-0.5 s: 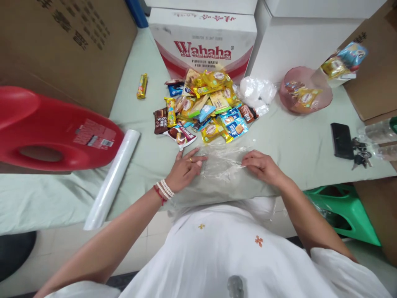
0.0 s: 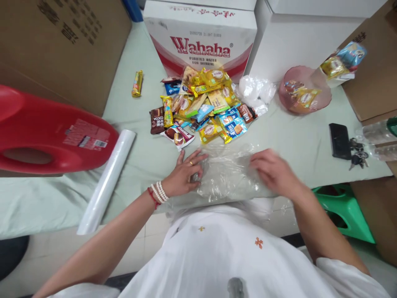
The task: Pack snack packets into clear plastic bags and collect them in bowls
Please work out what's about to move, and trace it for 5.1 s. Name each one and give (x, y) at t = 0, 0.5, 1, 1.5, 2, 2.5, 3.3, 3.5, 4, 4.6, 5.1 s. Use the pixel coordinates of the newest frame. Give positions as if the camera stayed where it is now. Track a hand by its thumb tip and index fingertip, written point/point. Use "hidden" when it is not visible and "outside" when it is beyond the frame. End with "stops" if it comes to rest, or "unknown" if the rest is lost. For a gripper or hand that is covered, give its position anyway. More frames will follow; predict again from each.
clear plastic bag: (226, 172) (229, 171) (221, 175) (219, 176) (214, 176) (214, 177) (221, 186) (217, 188) (214, 185) (209, 182) (211, 165)
green-edged cracker packet: (218, 100) (218, 100) (218, 100) (218, 100) (214, 78) (194, 98) (210, 180) (214, 172) (221, 163) (212, 172) (212, 172)
green-edged cracker packet: (195, 106) (195, 106) (195, 106) (195, 106) (195, 106) (195, 102) (213, 163) (213, 165) hidden hidden hidden
left hand: (197, 183)/(198, 180) (209, 177)/(214, 171) (209, 175)/(210, 156) (198, 184)/(197, 161) (195, 184)/(196, 162) (195, 183)/(196, 164) (196, 184)/(196, 160) (197, 186)/(193, 158) unknown
right hand: (257, 172)/(245, 171) (205, 197)/(202, 199) (222, 185)/(212, 178) (239, 118)/(230, 108) (215, 84)/(212, 75) (198, 102)/(194, 97) (220, 182)/(211, 167) (219, 178)/(211, 162) (228, 172)/(222, 159) (246, 204)/(229, 199) (241, 162)/(240, 163)

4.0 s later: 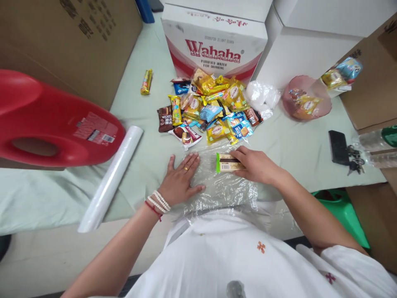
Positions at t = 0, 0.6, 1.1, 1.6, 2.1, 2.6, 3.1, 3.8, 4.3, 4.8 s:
clear plastic bag: (221, 184) (217, 181) (219, 165) (214, 164) (217, 170) (219, 172) (229, 169) (214, 164) (215, 162) (260, 133)
green-edged cracker packet: (229, 163) (220, 172) (220, 172) (220, 172) (213, 173) (217, 173) (229, 170) (214, 165) (215, 163) (259, 133)
right hand: (236, 172)/(230, 158) (253, 204)/(236, 199) (248, 163)/(247, 164) (219, 146)/(214, 133) (223, 178)/(212, 178) (225, 184)/(214, 179) (239, 169)/(232, 161) (219, 169)/(213, 166) (224, 168)/(215, 158) (265, 138)/(266, 126)

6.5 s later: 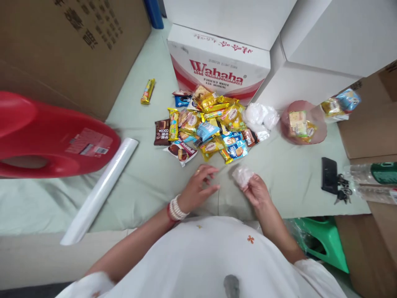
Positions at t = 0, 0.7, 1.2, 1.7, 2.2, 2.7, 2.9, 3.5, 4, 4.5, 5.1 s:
clear plastic bag: (242, 175) (233, 175) (233, 178) (241, 176) (234, 173) (234, 181) (235, 178) (226, 189) (228, 184) (225, 193) (218, 187)
left hand: (220, 186)/(219, 173) (228, 181)/(223, 182) (227, 183)/(221, 185) (215, 175)/(213, 179) (219, 170)/(217, 171) (228, 184)/(230, 185) (221, 180)/(224, 179) (202, 188)/(199, 183) (226, 191)/(220, 184) (200, 178)/(203, 183) (193, 177)/(198, 181)
right hand: (241, 175)/(242, 175) (246, 176)/(243, 168) (248, 177)/(244, 177) (246, 183)/(247, 186) (244, 194)/(244, 197) (238, 189)/(237, 184) (230, 177)/(227, 179) (259, 196)/(254, 198) (233, 182)/(230, 183) (244, 197)/(239, 191) (246, 171)/(242, 175)

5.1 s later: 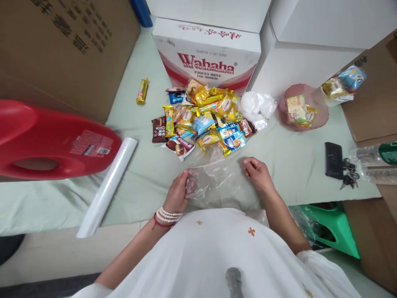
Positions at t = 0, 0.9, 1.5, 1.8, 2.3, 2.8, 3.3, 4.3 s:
clear plastic bag: (217, 178) (207, 178) (224, 182) (221, 178) (230, 182) (224, 185) (221, 189) (221, 189)
white and brown chocolate pie packet: (179, 147) (179, 147) (179, 147) (179, 147) (179, 147) (179, 147) (189, 139) (220, 175)
left hand: (190, 169)/(197, 174) (175, 161)/(173, 153) (210, 170)/(208, 177) (191, 165)/(192, 170) (208, 177)/(215, 164) (210, 185)/(209, 167) (206, 184)/(205, 166) (180, 196)/(199, 183)
right hand: (244, 160)/(241, 165) (238, 171)/(237, 173) (238, 175)/(237, 173) (247, 157)/(247, 159) (251, 164)/(254, 159) (231, 154)/(227, 152) (192, 146)/(190, 130) (234, 208)/(229, 182)

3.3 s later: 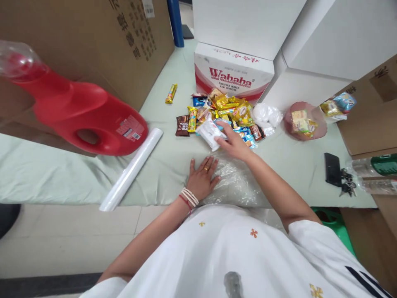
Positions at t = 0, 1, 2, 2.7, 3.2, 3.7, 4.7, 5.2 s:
clear plastic bag: (233, 182) (234, 181) (233, 167) (219, 169) (242, 165) (246, 168) (232, 163) (333, 114)
white and brown chocolate pie packet: (211, 133) (232, 170) (232, 170) (230, 171) (237, 165) (238, 167) (232, 164) (333, 114)
left hand: (219, 176)/(219, 161) (195, 186)/(213, 175) (209, 162)/(203, 149) (204, 163)/(205, 162) (234, 163)/(237, 164) (237, 172)/(241, 170) (229, 170)/(227, 160) (222, 172)/(219, 174)
right hand: (215, 139)/(213, 127) (246, 198)/(242, 174) (249, 152)/(245, 147) (240, 179)/(227, 176) (244, 178)/(233, 177) (254, 165)/(254, 167) (240, 167)/(234, 158) (339, 115)/(337, 112)

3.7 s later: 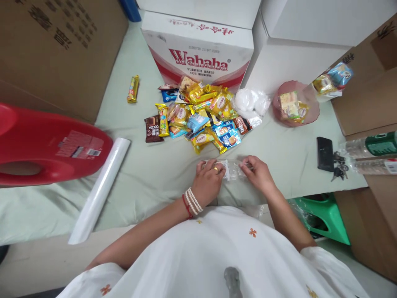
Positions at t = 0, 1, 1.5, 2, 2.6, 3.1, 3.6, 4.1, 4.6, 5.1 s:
clear plastic bag: (231, 170) (212, 170) (327, 94) (302, 98) stops
white and brown chocolate pie packet: (223, 169) (212, 171) (327, 94) (302, 98) stops
clear plastic bag: hidden hidden hidden hidden (250, 120) (224, 162) (220, 162) (214, 170) (218, 176) (218, 174)
left hand: (221, 176)/(227, 172) (209, 179)/(208, 164) (203, 180)/(202, 180) (193, 184)/(191, 182) (188, 185)/(189, 184) (220, 164)/(216, 169) (194, 169)/(193, 170) (197, 158)/(192, 161) (205, 163)/(199, 169) (187, 167)/(190, 170)
right hand: (239, 165)/(240, 167) (221, 174)/(213, 163) (333, 94)/(331, 91) (314, 88)/(311, 93) (248, 124)/(249, 127) (231, 168)/(233, 168) (233, 165)/(234, 166) (235, 171)/(237, 172) (235, 169)/(238, 158) (225, 161)/(228, 163)

